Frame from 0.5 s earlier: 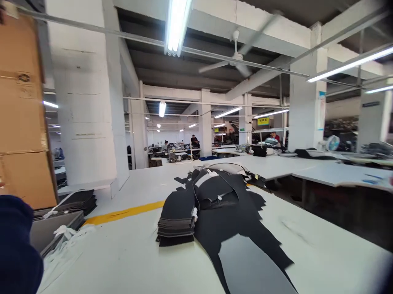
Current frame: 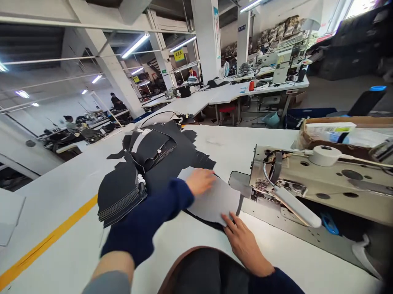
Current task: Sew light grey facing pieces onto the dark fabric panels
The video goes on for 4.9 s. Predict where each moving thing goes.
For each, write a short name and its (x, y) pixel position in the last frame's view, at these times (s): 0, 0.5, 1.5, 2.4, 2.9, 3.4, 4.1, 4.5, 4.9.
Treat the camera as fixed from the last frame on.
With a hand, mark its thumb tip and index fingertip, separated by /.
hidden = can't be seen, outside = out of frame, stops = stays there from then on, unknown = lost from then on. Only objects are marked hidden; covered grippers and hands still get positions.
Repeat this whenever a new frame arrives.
large dark fabric panel: (178, 167) (180, 164) (173, 173) (183, 170) (184, 169) (184, 167) (187, 167) (183, 164) (181, 172)
light grey facing piece: (212, 198) (213, 192) (204, 196) (214, 193) (217, 193) (217, 192) (220, 194) (222, 189) (219, 191)
left hand: (210, 185)/(215, 179) (234, 190)/(233, 191) (237, 195)/(233, 196) (248, 195)/(244, 195) (250, 193)/(248, 194) (249, 193)/(247, 194) (237, 236)/(247, 220) (231, 214)/(246, 214) (230, 221)/(242, 223)

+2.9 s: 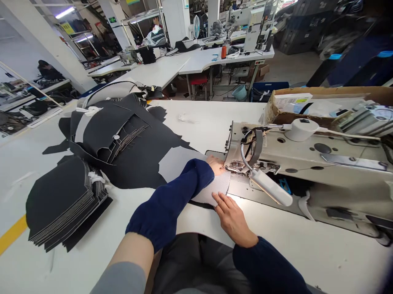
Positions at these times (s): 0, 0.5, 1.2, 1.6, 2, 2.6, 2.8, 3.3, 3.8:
light grey facing piece: (192, 174) (192, 173) (195, 176) (197, 170) (194, 172) (195, 169) (196, 167) (195, 161) (196, 161)
left hand: (224, 169)/(223, 169) (224, 168)/(222, 169) (213, 213)/(222, 196) (207, 193)/(221, 191) (206, 201)/(217, 200) (209, 196)/(221, 194) (214, 191)/(224, 189) (219, 183)/(225, 179) (219, 184)/(225, 178)
right hand: (221, 208)/(217, 210) (221, 208)/(217, 210) (224, 210)/(220, 213) (214, 217)/(212, 207) (196, 220)/(199, 206) (197, 213)/(204, 199) (201, 206)/(206, 194) (206, 196)/(210, 185) (223, 191)/(222, 185)

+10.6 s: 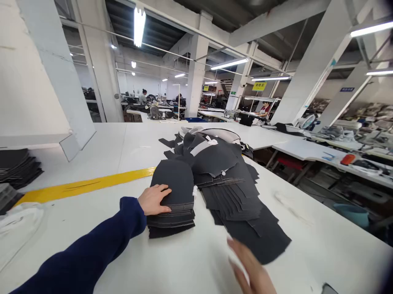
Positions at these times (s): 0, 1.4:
left hand: (170, 209)/(172, 191) (155, 200)/(169, 196)
right hand: (233, 256)/(228, 236) (273, 115)/(268, 118)

